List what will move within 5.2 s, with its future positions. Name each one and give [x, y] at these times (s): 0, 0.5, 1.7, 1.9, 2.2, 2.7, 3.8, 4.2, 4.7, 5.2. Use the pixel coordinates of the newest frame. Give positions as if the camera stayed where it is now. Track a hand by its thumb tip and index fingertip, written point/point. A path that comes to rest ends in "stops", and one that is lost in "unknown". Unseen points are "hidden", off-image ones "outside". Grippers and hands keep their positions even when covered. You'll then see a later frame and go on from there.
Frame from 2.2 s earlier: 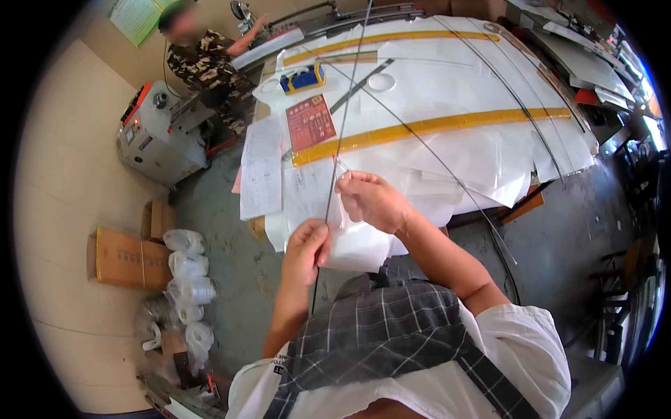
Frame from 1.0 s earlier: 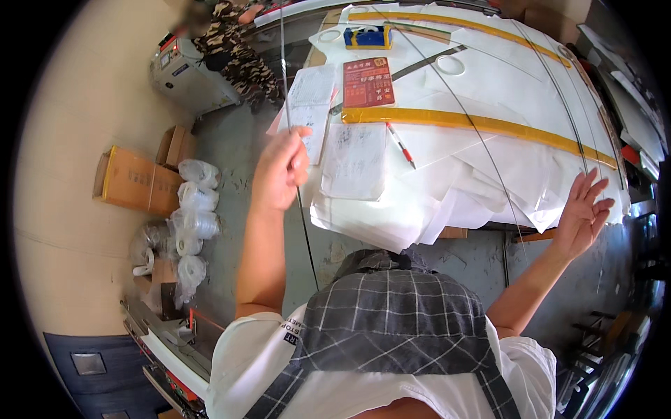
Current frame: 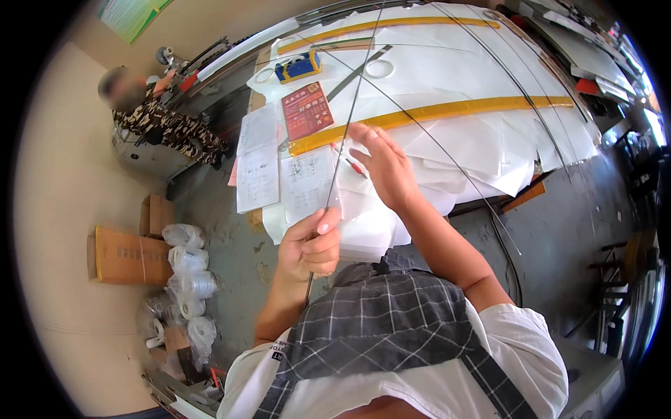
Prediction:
long thin dark strip: [334, 178] [337, 162] [297, 161] [315, 176] [377, 202] [383, 230] [339, 204] [363, 216] [324, 213] [355, 222]
clear plastic film strip: hidden hidden [519, 231] [552, 284] [541, 286] [519, 290] [532, 321] [446, 267] [524, 328] [334, 289]
left hand: [321, 212]/[319, 233] [329, 177]/[341, 178] [284, 157]/[294, 168] [311, 176]/[306, 194] [373, 199]/[368, 216] [374, 226]/[373, 246] [331, 204]/[328, 219] [357, 216]/[350, 233] [316, 216]/[313, 231] [349, 224]/[343, 239]
right hand: [374, 132]/[352, 130] [364, 158]/[371, 177] [611, 254]/[606, 265] [626, 283]/[622, 288] [365, 255]/[371, 243] [569, 314]/[561, 331] [575, 350]/[568, 361] [410, 256]/[401, 244] [570, 350]/[559, 361] [337, 281]/[334, 291]

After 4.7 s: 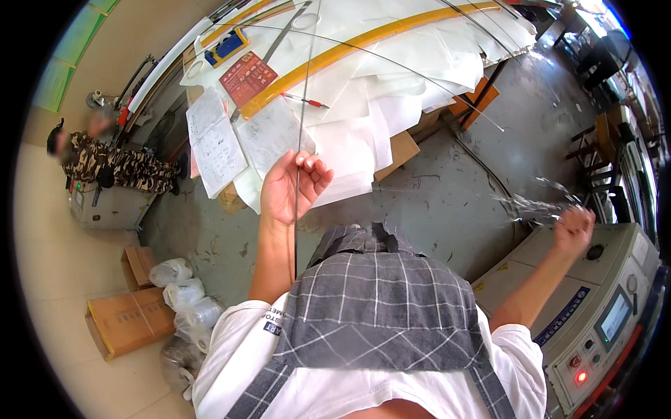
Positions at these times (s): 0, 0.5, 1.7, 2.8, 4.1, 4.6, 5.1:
long thin dark strip: [300, 145] [336, 138] [332, 131] [332, 130] [272, 115] [373, 82] [334, 80]
clear plastic film strip: [537, 206] [339, 223] [336, 220] [327, 223] [556, 254] [366, 222] [370, 185]
left hand: [292, 151]/[294, 167] [330, 143]/[330, 160] [325, 138]/[327, 155] [326, 138]/[334, 149] [288, 97]/[299, 114] [386, 83]/[401, 109] [339, 60]/[357, 79]
right hand: [590, 211]/[586, 225] [339, 212]/[340, 228] [349, 204]/[363, 221] [345, 204]/[361, 225] [593, 269]/[592, 263] [352, 207]/[351, 203] [388, 177]/[396, 200]

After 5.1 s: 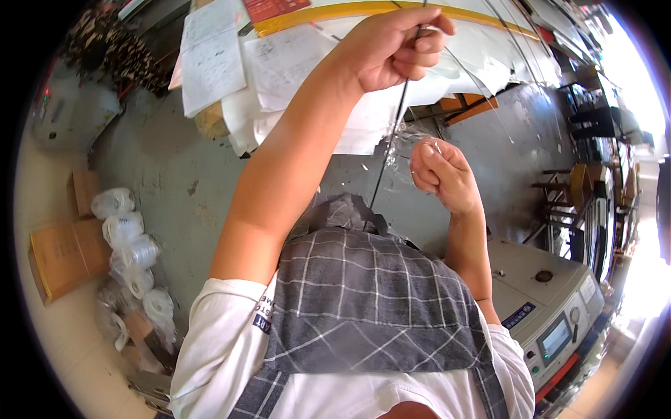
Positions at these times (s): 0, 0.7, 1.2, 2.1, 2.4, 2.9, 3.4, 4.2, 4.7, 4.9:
long thin dark strip: [420, 26] [404, 34] [375, 19] [336, 25] [341, 7] [424, 20] [457, 20] [444, 14] stops
long thin dark strip: [463, 66] [463, 66] [463, 66] [463, 66] [463, 66] [463, 66] [463, 66] [422, 5] [413, 13] [410, 12]
clear plastic film strip: [402, 147] [534, 245] [523, 276] [547, 273] [547, 256] [447, 177] [502, 138] [518, 247] [474, 207] [466, 187]
left hand: [436, 11]/[446, 37] [438, 41]/[448, 64] [413, 16]/[424, 37] [370, 29]/[380, 36] [373, 5]/[386, 13] [410, 47]/[409, 49] [339, 11]/[341, 10] outside outside outside
right hand: [426, 145]/[424, 170] [583, 279]/[577, 288] [565, 294]/[564, 287] [586, 302]/[582, 302] [561, 237]/[556, 226] [464, 160]/[463, 158] [512, 101]/[515, 104] [552, 264]/[541, 264] [484, 202]/[475, 209] [477, 185]/[471, 192]

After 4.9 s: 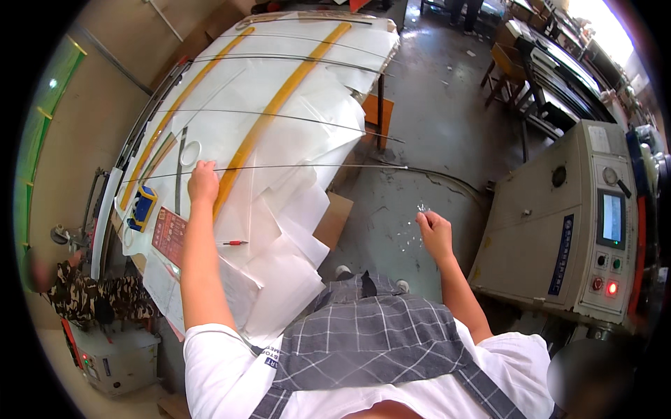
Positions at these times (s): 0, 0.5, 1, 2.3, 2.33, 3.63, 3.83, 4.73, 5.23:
clear plastic film strip: [415, 224] [414, 241] [401, 244] [396, 248] [396, 248] [395, 256] [393, 253] [465, 239] [415, 244]
left hand: [213, 174]/[213, 164] [234, 174]/[236, 161] [269, 191]/[266, 170] [273, 192]/[272, 174] [273, 192]/[272, 174] [269, 195]/[267, 180] [285, 198]/[284, 183] [462, 254]/[460, 254] [255, 174]/[259, 181]
right hand: [422, 214]/[423, 222] [412, 237]/[418, 243] [401, 243]/[409, 247] [397, 243]/[406, 247] [397, 243]/[406, 247] [392, 253]/[398, 255] [390, 252]/[397, 255] [460, 239]/[463, 244] [394, 218]/[390, 212]

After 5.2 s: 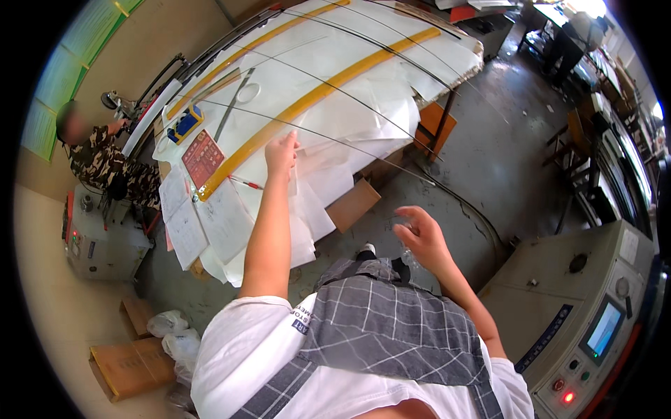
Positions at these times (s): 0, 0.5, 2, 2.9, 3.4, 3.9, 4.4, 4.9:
long thin dark strip: [297, 127] [298, 125] [281, 115] [284, 108] [358, 166] [336, 282] [289, 288] [276, 303]
clear plastic film strip: [409, 257] hidden [353, 163] [437, 173] [424, 204] [364, 287] [322, 316] [270, 345]
left hand: [298, 132]/[300, 140] [306, 124]/[307, 130] [257, 106]/[258, 108] [214, 100]/[215, 99] [180, 224]/[185, 219] [248, 305]/[255, 306] [246, 277]/[245, 269] [250, 280]/[255, 278]
right hand: [401, 225]/[400, 218] [337, 138]/[341, 141] [348, 132]/[355, 137] [441, 154]/[448, 144] [446, 153]/[428, 144] [349, 256]/[352, 264] [289, 288]/[304, 281] [191, 281]/[184, 262]

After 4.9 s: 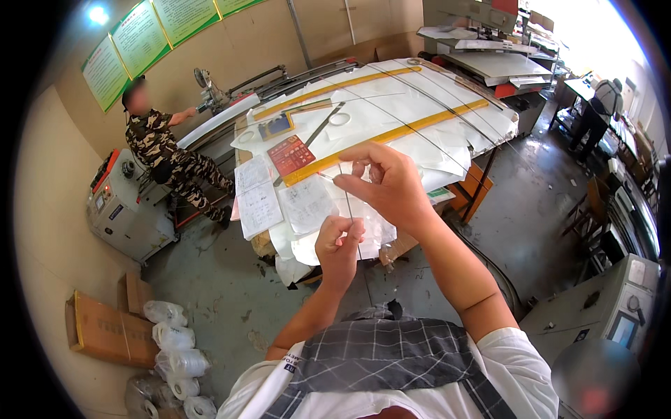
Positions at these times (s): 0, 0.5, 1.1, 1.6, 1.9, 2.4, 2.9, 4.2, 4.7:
long thin dark strip: [362, 262] [354, 265] [367, 270] [362, 273] [362, 276] [355, 283] [360, 289] hidden hidden
clear plastic film strip: [388, 257] [363, 238] [367, 257] [376, 255] [372, 256] [370, 254] [373, 235] [514, 195] [419, 270]
left hand: [357, 225]/[359, 227] [351, 235]/[351, 234] [359, 237]/[359, 233] [361, 241]/[364, 240] [359, 244]/[358, 233] [353, 250]/[353, 243] [363, 271]/[358, 247] [364, 256]/[367, 260] [364, 253]/[368, 257]
right hand: [344, 181]/[346, 165] [339, 187]/[340, 187] [354, 200]/[356, 199] [362, 200]/[365, 202] [363, 197]/[365, 200] [380, 183]/[377, 190] [398, 168]/[400, 176] [565, 128]/[558, 137] [411, 241]/[419, 249]

